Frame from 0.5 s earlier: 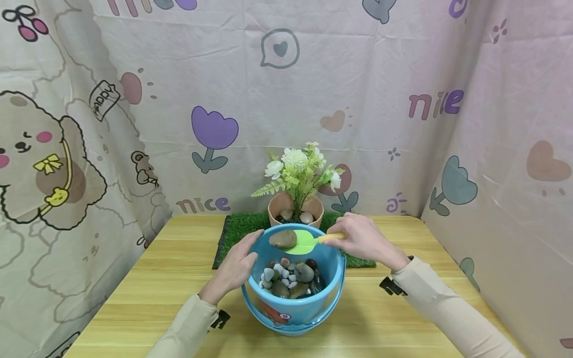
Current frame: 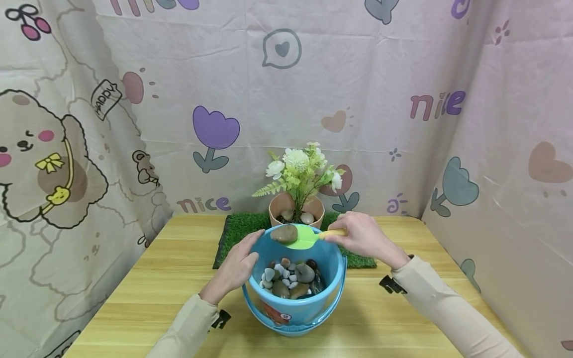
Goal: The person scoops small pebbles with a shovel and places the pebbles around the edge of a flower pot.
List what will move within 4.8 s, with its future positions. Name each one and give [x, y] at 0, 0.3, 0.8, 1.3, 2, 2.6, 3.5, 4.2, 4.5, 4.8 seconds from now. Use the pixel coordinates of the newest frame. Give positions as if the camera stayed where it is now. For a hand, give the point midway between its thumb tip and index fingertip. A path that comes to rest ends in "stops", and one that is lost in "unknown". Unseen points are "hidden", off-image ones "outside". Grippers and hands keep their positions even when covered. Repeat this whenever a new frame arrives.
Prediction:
green shovel with yellow handle: [306, 237] [306, 233] [308, 222] [309, 219] [304, 213] stops
large gray-brown pebble: [284, 234] [285, 229] [288, 217] [290, 215] [289, 209] [286, 214] hidden hidden hidden hidden
right hand: [320, 239] [321, 235] [321, 227] [322, 226] [318, 221] [312, 221] [317, 218] [323, 207] [323, 216] [322, 221]

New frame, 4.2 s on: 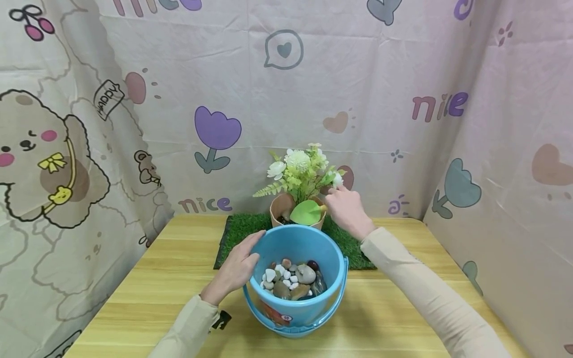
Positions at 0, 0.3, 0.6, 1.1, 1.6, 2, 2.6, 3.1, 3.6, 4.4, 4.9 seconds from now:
green shovel with yellow handle: [310, 212] [307, 213] [307, 215] [304, 215] [299, 221] [302, 229] [305, 241] [311, 256] [314, 276] [315, 273] [313, 267]
light gray speckled pebble: [305, 273] [305, 273] [305, 273] [305, 273] [305, 273] [305, 273] [305, 273] [305, 273] [305, 273] [300, 268] [293, 262]
right hand: [325, 208] [324, 217] [323, 222] [319, 224] [316, 229] [320, 235] [326, 244] [329, 254] [334, 261] [325, 264] [327, 263]

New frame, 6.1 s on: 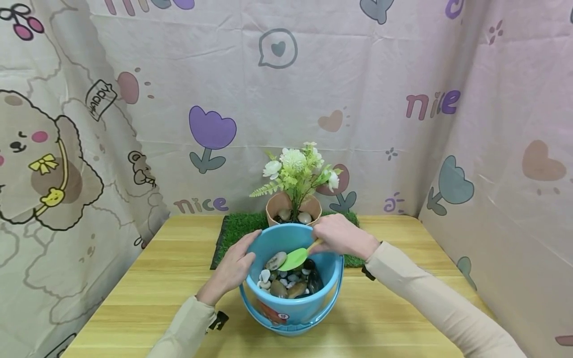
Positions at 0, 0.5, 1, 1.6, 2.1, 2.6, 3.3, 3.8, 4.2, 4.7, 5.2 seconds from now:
green shovel with yellow handle: [297, 258] [292, 259] [289, 256] [292, 254] [296, 250] [299, 249] [300, 246] [300, 246] [303, 227] [303, 213] [299, 216]
light gray speckled pebble: [276, 261] [272, 260] [266, 255] [269, 252] [275, 247] [277, 245] [278, 240] [278, 241] [281, 219] [285, 207] [282, 212]
right hand: [313, 254] [311, 255] [305, 254] [308, 252] [315, 251] [317, 252] [317, 251] [318, 250] [323, 233] [320, 220] [311, 220]

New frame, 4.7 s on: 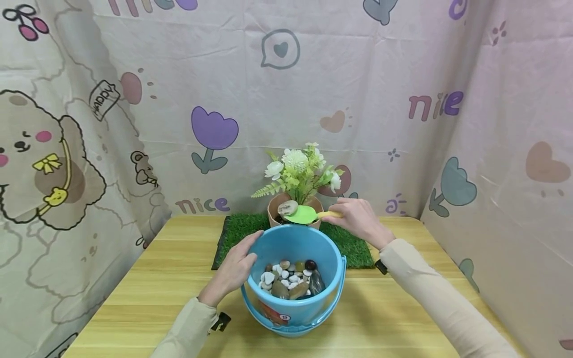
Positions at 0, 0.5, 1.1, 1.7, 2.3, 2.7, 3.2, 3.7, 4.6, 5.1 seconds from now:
green shovel with yellow handle: [305, 214] [301, 217] [301, 220] [304, 218] [303, 218] [303, 220] [303, 233] [302, 245] [302, 256] [307, 275]
light gray speckled pebble: [287, 208] [284, 213] [279, 217] stops
right hand: [322, 221] [313, 221] [308, 223] [317, 220] [318, 227] [320, 230] [321, 239] [320, 249] [320, 258] [322, 269]

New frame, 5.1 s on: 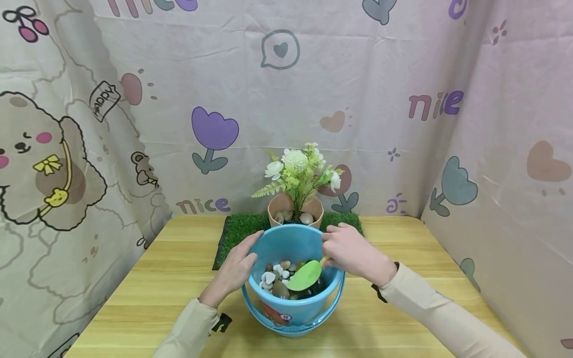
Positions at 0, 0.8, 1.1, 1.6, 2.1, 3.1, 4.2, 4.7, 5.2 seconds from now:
green shovel with yellow handle: [307, 274] [295, 274] [289, 271] [289, 261] [292, 251] [299, 249] [309, 216] stops
smooth brown oval pebble: [280, 289] [271, 281] [266, 274] [268, 260] [273, 248] [280, 244] [297, 212] [295, 217] hidden
right hand: [322, 269] [306, 268] [301, 265] [301, 259] [304, 250] [313, 248] [323, 219] [319, 212] [318, 210]

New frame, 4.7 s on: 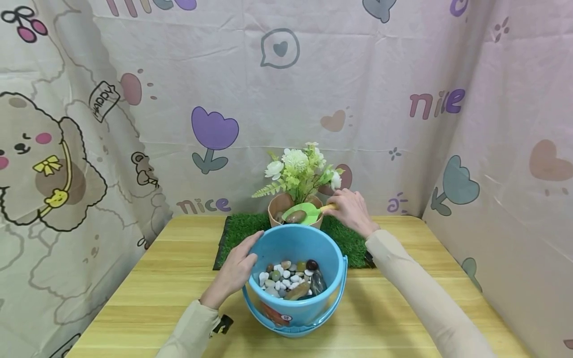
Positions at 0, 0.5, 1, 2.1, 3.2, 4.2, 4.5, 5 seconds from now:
green shovel with yellow handle: [307, 213] [308, 214] [308, 211] [304, 220] [310, 253] [309, 262] [304, 260] [299, 254]
dark maroon round pebble: [312, 265] [312, 265] [312, 265] [312, 265] [312, 265] hidden hidden [294, 250]
small olive-yellow pebble: [301, 266] [301, 266] [301, 266] [301, 266] [301, 266] hidden hidden [282, 252]
right hand: [320, 212] [319, 210] [322, 208] [322, 228] [327, 252] [318, 258] stops

